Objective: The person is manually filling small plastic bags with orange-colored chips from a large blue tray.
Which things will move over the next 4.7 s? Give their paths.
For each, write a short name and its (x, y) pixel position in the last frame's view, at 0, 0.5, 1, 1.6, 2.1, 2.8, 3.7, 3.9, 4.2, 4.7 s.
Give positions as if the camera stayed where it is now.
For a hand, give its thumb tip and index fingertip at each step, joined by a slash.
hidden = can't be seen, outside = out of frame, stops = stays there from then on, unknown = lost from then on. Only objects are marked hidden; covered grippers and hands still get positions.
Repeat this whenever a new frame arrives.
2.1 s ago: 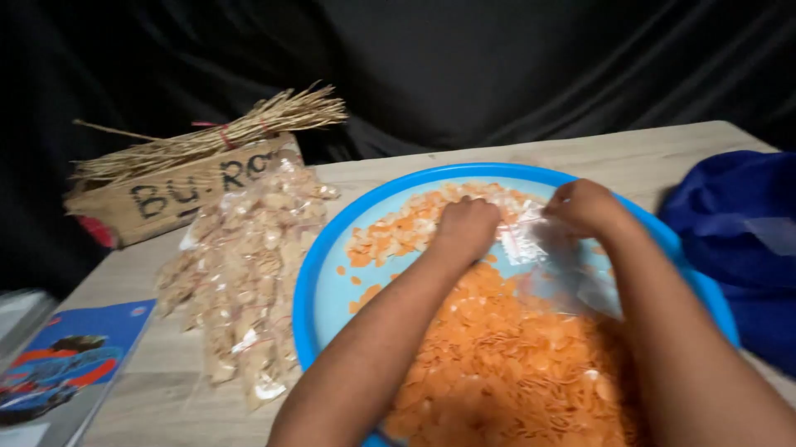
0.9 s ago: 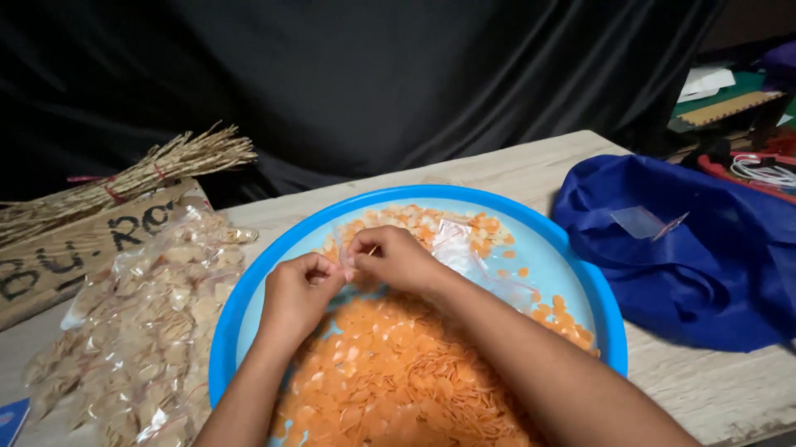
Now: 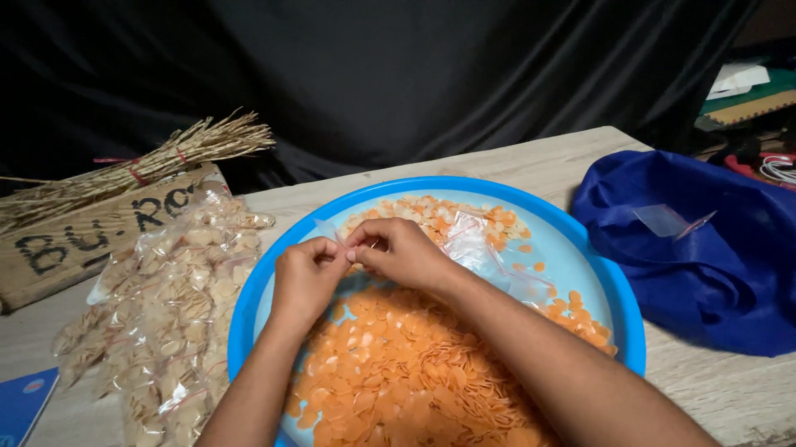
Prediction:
small clear zip bag: (336, 241) (351, 249) (352, 251) (356, 253) (364, 249) (362, 249) (326, 245) stops
left hand: (348, 256)/(346, 258) (356, 256)/(363, 250) (353, 258)/(359, 253) (354, 259)/(354, 256) (361, 264)/(355, 265) (370, 278)/(357, 222) (344, 250)/(320, 218) (346, 251)/(322, 219) stops
right hand: (354, 253)/(348, 252) (362, 244)/(355, 249) (363, 246)/(359, 247) (357, 250)/(354, 252) (377, 246)/(381, 252) (376, 249)/(378, 257) (377, 283)/(373, 280) (393, 261)/(387, 263) (394, 256)/(387, 269) (403, 271)/(405, 265)

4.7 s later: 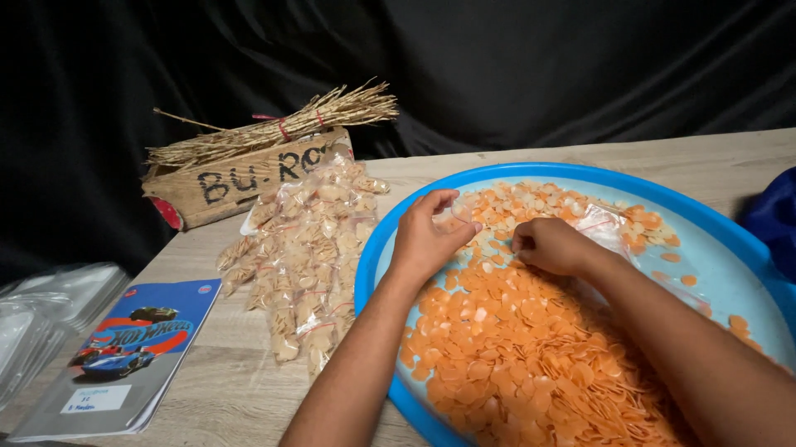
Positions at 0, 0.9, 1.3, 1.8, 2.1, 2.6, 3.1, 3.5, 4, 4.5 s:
small clear zip bag: (456, 217) (466, 223) (480, 241) (467, 227) stops
pinch of pale chips: (517, 253) (532, 249) (493, 231) hidden hidden hidden hidden hidden hidden hidden
left hand: (477, 231)/(457, 195) (480, 241)/(465, 204) (498, 263)/(488, 226) (481, 240)/(467, 213) (480, 241)/(465, 213) (484, 240)/(465, 213) (482, 240)/(465, 215) stops
right hand: (518, 258)/(520, 253) (532, 249)/(535, 252) (502, 230)/(499, 229) (508, 248)/(507, 247) (511, 261)/(519, 260) (509, 263)/(505, 259) (522, 249)/(520, 243) (522, 254)/(518, 252) (526, 246)/(514, 241) (537, 248)/(538, 248)

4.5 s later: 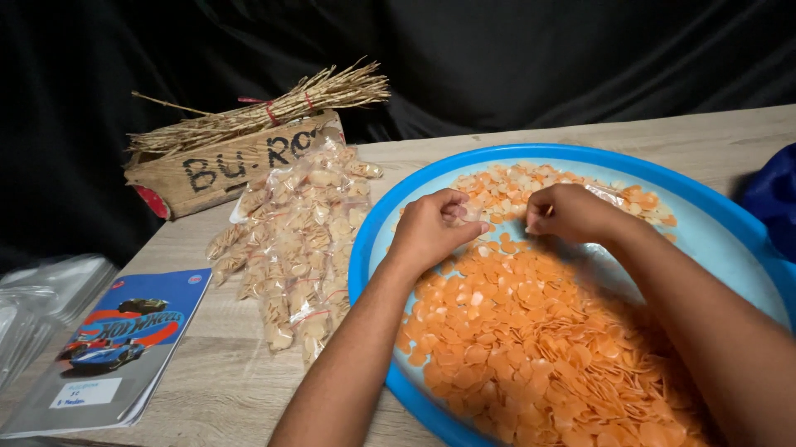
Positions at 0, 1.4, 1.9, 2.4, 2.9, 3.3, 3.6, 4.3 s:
pinch of pale chips: (531, 230) hidden hidden hidden hidden hidden hidden (483, 218)
left hand: (482, 228)/(466, 201) (474, 229)/(458, 206) (478, 229)/(460, 204) (478, 230)/(461, 205) (482, 227)/(462, 204) (480, 229)/(462, 204) (480, 230)/(462, 206) (487, 243)/(473, 215)
right hand: (534, 230)/(535, 231) (505, 230)/(493, 229) (498, 246)/(498, 242) (533, 214)/(529, 205) (487, 252)/(488, 249) (513, 230)/(509, 225) (497, 250)/(498, 250) (484, 204)/(488, 207)

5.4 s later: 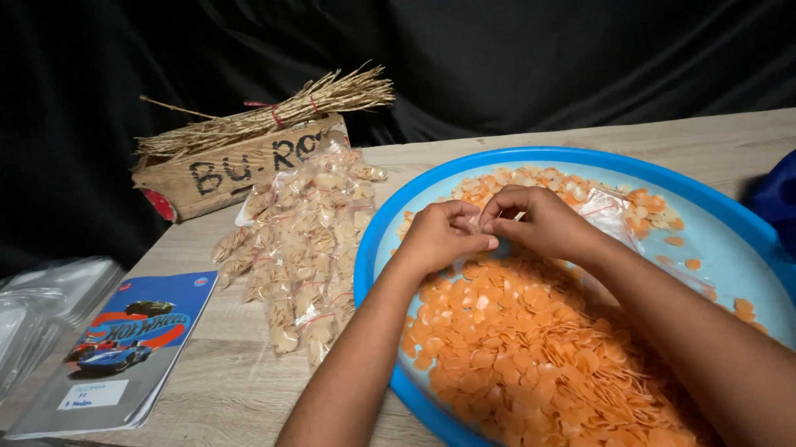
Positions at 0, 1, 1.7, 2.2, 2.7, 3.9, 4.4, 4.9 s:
small clear zip bag: (476, 227) (478, 230) (474, 225) (462, 253) (460, 246) (465, 227) stops
pale round chip: hidden hidden hidden hidden hidden (504, 238) (469, 220) hidden
left hand: (495, 247)/(483, 217) (492, 251)/(487, 218) (490, 244)/(484, 201) (490, 228)/(487, 217) (490, 223)/(490, 221) (481, 217)/(468, 203) (497, 256)/(480, 220) (486, 246)/(470, 219)
right hand: (487, 227)/(485, 228) (497, 237)/(483, 239) (492, 225)/(486, 224) (487, 214)/(480, 220) (489, 217)/(482, 220) (509, 233)/(501, 235) (486, 220)/(469, 212) (510, 252)/(508, 252)

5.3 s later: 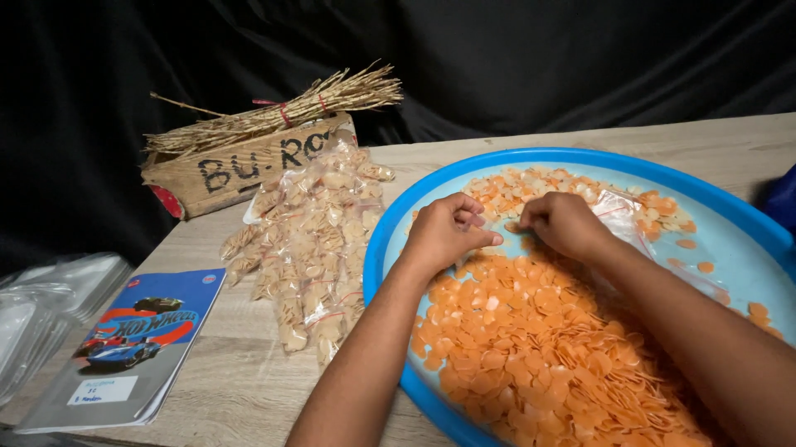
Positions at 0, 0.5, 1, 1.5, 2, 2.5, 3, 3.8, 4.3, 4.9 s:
right hand: (532, 223)/(523, 226) (504, 248)/(507, 243) (501, 246)/(502, 244) (514, 223)/(509, 222) (497, 224)/(489, 213) (519, 244)/(517, 246) (536, 235)/(535, 232) (549, 257)/(555, 265) (543, 277)/(543, 273) (531, 260)/(547, 269)

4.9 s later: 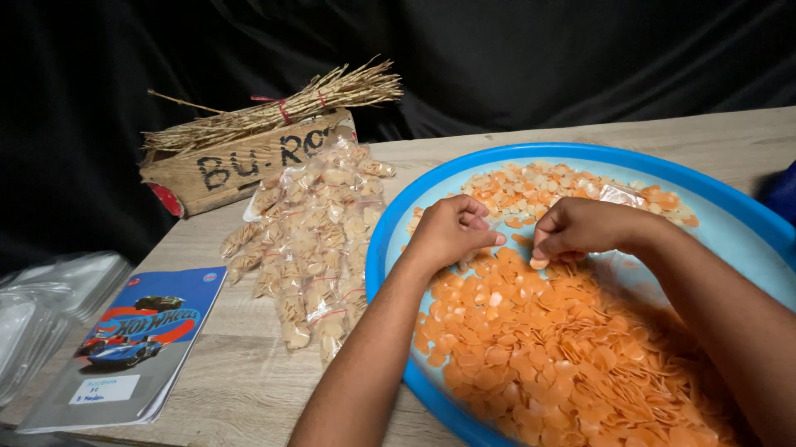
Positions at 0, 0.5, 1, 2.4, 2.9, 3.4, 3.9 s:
small clear zip bag: (483, 228) (492, 237) (478, 230) (460, 204) (460, 203) (462, 207) (478, 221)
pale orange round chip: (539, 262) (506, 222) hidden hidden hidden hidden hidden
left hand: (504, 248)/(492, 223) (513, 261)/(503, 231) (494, 227)/(482, 207) (477, 205)/(457, 189) (476, 201)/(456, 188) (479, 208)/(459, 194) (494, 238)/(480, 210)
right hand: (535, 256)/(551, 264) (515, 212)/(506, 211) (512, 197)/(506, 191) (490, 248)/(489, 251) (472, 255)/(469, 257) (486, 239)/(485, 238) (497, 206)/(499, 211)

